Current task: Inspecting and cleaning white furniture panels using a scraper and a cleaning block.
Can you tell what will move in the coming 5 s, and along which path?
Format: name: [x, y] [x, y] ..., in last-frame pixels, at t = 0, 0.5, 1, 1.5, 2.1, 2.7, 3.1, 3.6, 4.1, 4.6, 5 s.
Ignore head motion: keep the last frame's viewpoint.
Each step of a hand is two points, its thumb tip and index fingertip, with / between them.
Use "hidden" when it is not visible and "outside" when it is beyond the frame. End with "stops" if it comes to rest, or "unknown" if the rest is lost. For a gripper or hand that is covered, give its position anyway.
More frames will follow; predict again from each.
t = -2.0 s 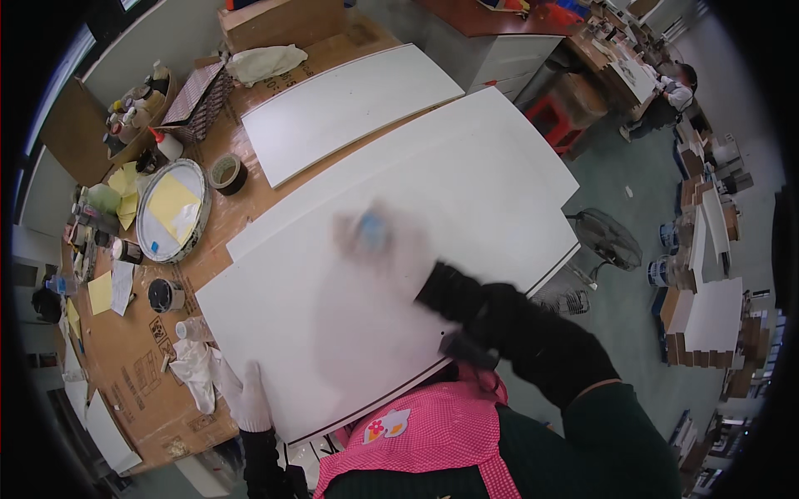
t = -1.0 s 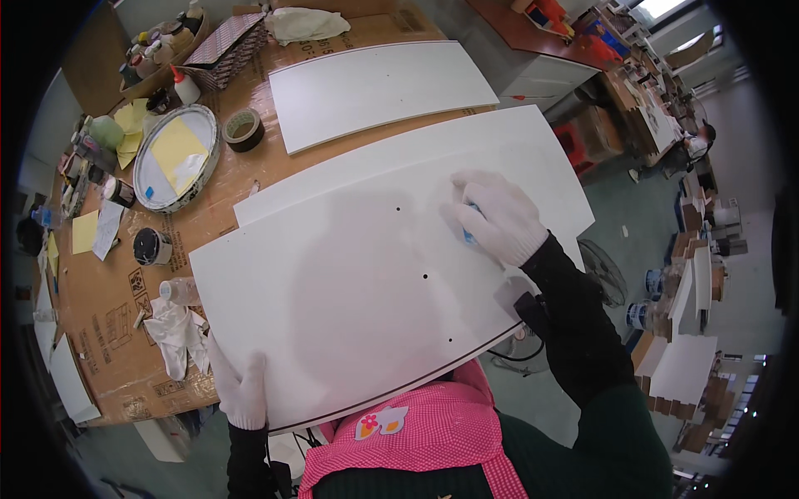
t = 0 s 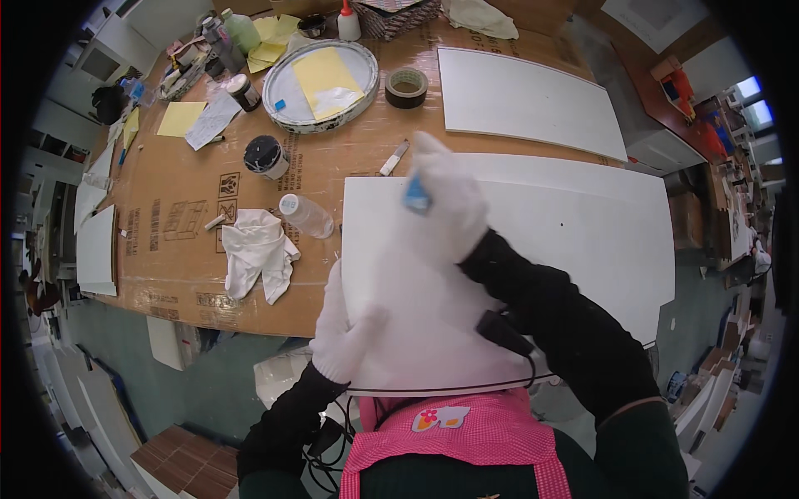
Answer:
blue cleaning block: [417, 193] [428, 156] [351, 185] [376, 207] [310, 266] [320, 266] [326, 268] [332, 272] [331, 272] [317, 273] [312, 270]
scraper blade with black taped handle: hidden [330, 240] [351, 237] [305, 291] [343, 276] [506, 179] [440, 173] [353, 170] [361, 171] [394, 175] [594, 194]
left hand: [371, 311]/[340, 260] [348, 282]/[344, 258] [355, 255]/[341, 249] [318, 310]/[318, 309] [346, 292]/[354, 294] [370, 289]/[344, 245] [376, 288]/[349, 246] [382, 294]/[355, 248] [380, 293]/[356, 248] [371, 296]/[350, 250] [363, 293]/[342, 250]
right hand: [426, 177]/[421, 158] [442, 121]/[401, 147] [351, 163]/[346, 164] [377, 213]/[382, 200] [361, 279]/[346, 260] [507, 195]/[511, 173] [377, 206]/[374, 169] [367, 198]/[360, 168] [371, 198]/[362, 169] [408, 198]/[403, 167] [580, 200]/[580, 196]

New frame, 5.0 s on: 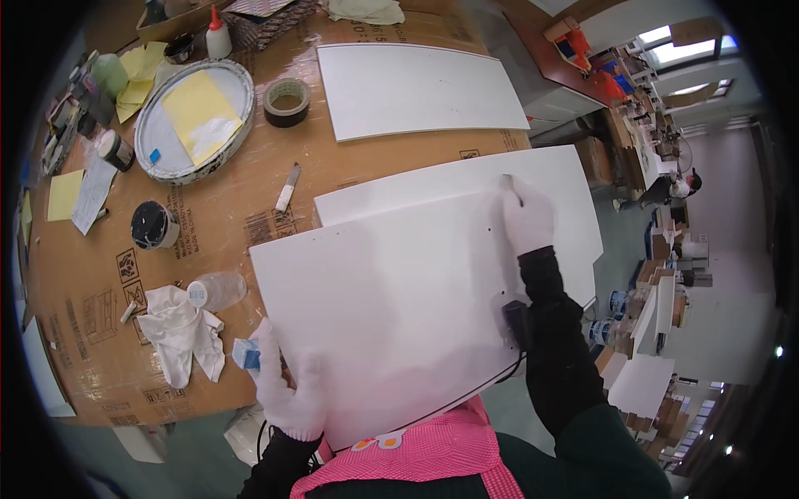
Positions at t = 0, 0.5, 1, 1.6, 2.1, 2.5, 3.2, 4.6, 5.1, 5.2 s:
blue cleaning block: [247, 354] [235, 361] [224, 361] [241, 368] [240, 364] [240, 365] [243, 367] [189, 357] [197, 359] [199, 354]
scraper blade with black taped handle: [508, 185] [559, 184] [579, 183] [515, 196] [552, 190] [558, 190] [524, 186] [560, 247] [565, 241] [571, 250]
left hand: [305, 359]/[267, 322] [282, 362]/[243, 327] [265, 357]/[237, 323] [283, 351]/[250, 325] [284, 353]/[253, 327] [282, 352]/[251, 328] [286, 349]/[257, 325] [231, 347]/[195, 320] [237, 349]/[199, 320] [239, 348]/[200, 320]
right hand: [496, 195]/[493, 189] [555, 194]/[550, 186] [572, 185]/[567, 180] [535, 204]/[529, 186] [561, 199]/[557, 185] [558, 202]/[555, 187] [526, 213]/[518, 193] [567, 258]/[561, 245] [572, 265]/[563, 247] [579, 263]/[572, 247]

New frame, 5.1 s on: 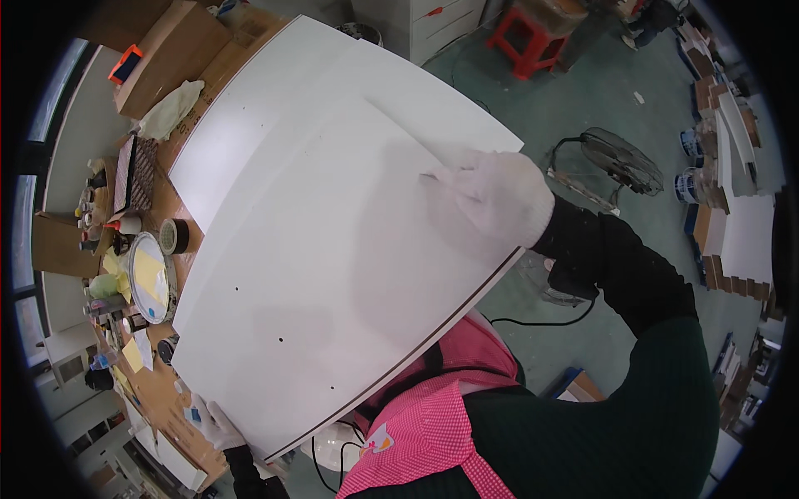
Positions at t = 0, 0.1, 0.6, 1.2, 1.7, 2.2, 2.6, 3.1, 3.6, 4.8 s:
scraper blade with black taped handle: [431, 177] [432, 193] [429, 208] [433, 194] [431, 205] [396, 224] [369, 239] [381, 221] [378, 225] [574, 213]
right hand: [469, 204]/[438, 186] [466, 202]/[434, 186] [461, 213]/[429, 197] [454, 206]/[441, 198] [462, 206]/[435, 191] [449, 315]/[413, 306] [400, 260]/[368, 242] [403, 239]/[383, 216] [397, 242]/[382, 218] [568, 235]/[571, 217]

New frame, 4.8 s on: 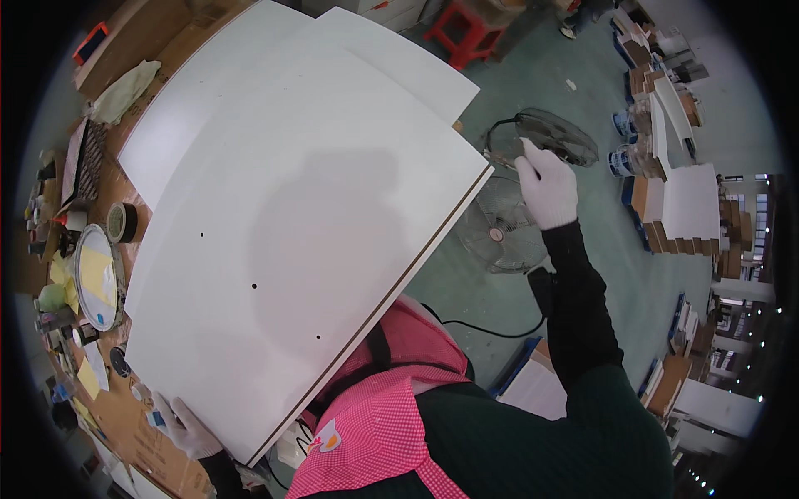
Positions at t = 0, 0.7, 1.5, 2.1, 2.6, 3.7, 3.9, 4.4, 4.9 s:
blue cleaning block: [156, 418] [156, 418] [161, 409] [166, 401] [172, 417] [276, 475] [276, 466] stops
scraper blade with black taped handle: [522, 141] [496, 136] [352, 299] hidden hidden [218, 364] stops
left hand: [173, 402]/[154, 390] [173, 401]/[155, 390] [179, 393]/[161, 378] [180, 388]/[162, 369] [186, 409]/[170, 397] [222, 488]/[210, 467] [226, 476]/[215, 457] [235, 469]/[227, 451] [233, 467]/[226, 449]
right hand: [520, 160]/[520, 146] [500, 153]/[498, 133] [350, 327]/[343, 310] [281, 464]/[257, 455] [265, 451]/[237, 445] [289, 478]/[268, 471] [291, 469]/[268, 464] [293, 466]/[264, 464] [294, 461]/[264, 457]

